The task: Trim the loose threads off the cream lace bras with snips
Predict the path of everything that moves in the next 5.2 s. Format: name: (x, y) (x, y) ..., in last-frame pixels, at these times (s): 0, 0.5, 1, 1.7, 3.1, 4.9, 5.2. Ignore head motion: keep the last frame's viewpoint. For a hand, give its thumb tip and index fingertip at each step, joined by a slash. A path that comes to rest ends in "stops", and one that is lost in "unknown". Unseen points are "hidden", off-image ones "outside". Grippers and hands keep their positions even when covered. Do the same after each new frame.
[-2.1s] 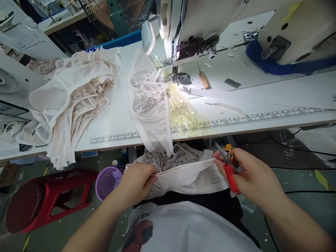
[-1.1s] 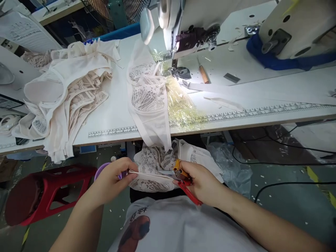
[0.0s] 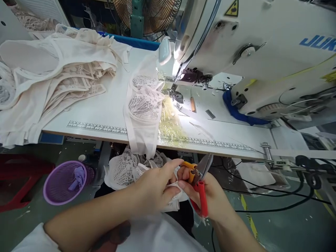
red and orange handled scissors: (198, 182) (201, 182) (192, 199) (192, 196) (209, 193) (156, 188) (125, 208)
cream lace bra: (174, 196) (172, 196) (169, 195) (167, 195) (149, 196) (122, 177) (108, 210)
left hand: (176, 188)/(183, 162) (179, 184)/(176, 189) (177, 179)/(172, 183) (172, 178)/(165, 179) (90, 158)/(94, 158) unknown
right hand: (177, 181)/(185, 185) (183, 181)/(185, 179) (191, 219)/(194, 209) (180, 196)/(196, 203) (200, 190)/(198, 183) (162, 194)/(158, 195) (133, 222)/(136, 225)

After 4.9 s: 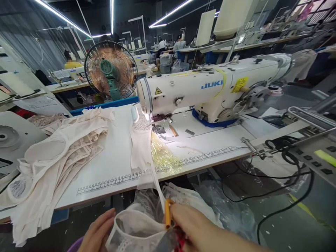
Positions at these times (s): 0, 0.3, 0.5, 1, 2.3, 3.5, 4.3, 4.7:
red and orange handled scissors: (172, 230) outside (170, 239) (156, 214) (151, 202) (182, 244) (184, 238) (182, 222)
cream lace bra: (138, 230) outside outside (152, 245) (167, 232) (155, 248) (155, 246) (167, 251)
right hand: (181, 234)/(175, 236) outside (180, 233)/(174, 240) (164, 222)/(165, 215) (161, 210)/(165, 201) outside (175, 247)/(191, 249) (165, 230)/(171, 226)

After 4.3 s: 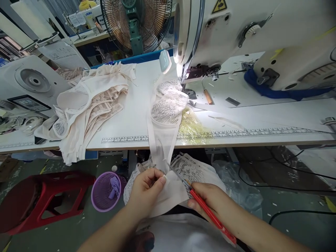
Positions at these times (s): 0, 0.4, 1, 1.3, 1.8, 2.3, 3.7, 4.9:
red and orange handled scissors: (195, 196) (201, 185) (238, 182) (206, 187) (195, 194) (207, 208) (243, 186) (227, 197)
cream lace bra: (168, 195) (180, 201) (181, 187) (180, 191) (162, 196) (165, 199) (207, 199) (193, 198)
left hand: (169, 177)/(165, 184) (179, 185)/(175, 176) (157, 177)/(157, 181) (171, 187)/(170, 191) (146, 182)/(150, 187) (152, 178)/(152, 182) (206, 181)/(208, 196) (199, 176)/(189, 183)
right hand: (185, 199)/(201, 205) (180, 186)/(187, 185) (222, 177)/(223, 171) (200, 185)/(196, 181) (198, 197)/(196, 196) (204, 210)/(201, 209) (214, 180)/(223, 179) (233, 223)/(239, 210)

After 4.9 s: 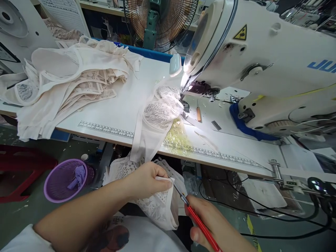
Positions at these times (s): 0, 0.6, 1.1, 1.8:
red and orange handled scissors: (190, 209) (191, 205) (175, 208) (203, 223)
cream lace bra: (160, 206) (160, 205) (148, 193) (135, 198)
left hand: (172, 185)/(161, 190) (169, 184)/(161, 190) (152, 174)/(153, 178) (106, 165)/(105, 166)
right hand: (190, 235)/(196, 221) (179, 204)/(194, 213) (169, 204)/(169, 206) (185, 213)/(186, 214)

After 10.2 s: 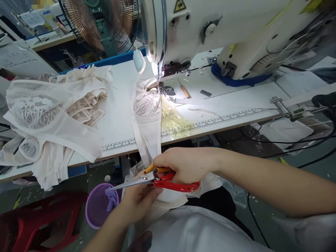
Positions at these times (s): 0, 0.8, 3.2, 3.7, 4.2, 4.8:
red and orange handled scissors: (153, 178) (149, 161) (198, 164) (208, 172) (232, 163) (191, 181)
cream lace bra: (165, 197) (175, 184) (167, 185) (187, 185) (186, 183) (174, 194)
left hand: (160, 189)/(163, 187) (162, 169)/(161, 165) (163, 170)/(161, 174) (177, 178)/(179, 171) (161, 180)/(161, 185) (171, 186)/(170, 188)
right hand: (171, 180)/(171, 173) (165, 163)/(167, 161) (180, 172)/(184, 165) (194, 173)/(200, 174) (215, 164)/(220, 164) (186, 187)/(196, 183)

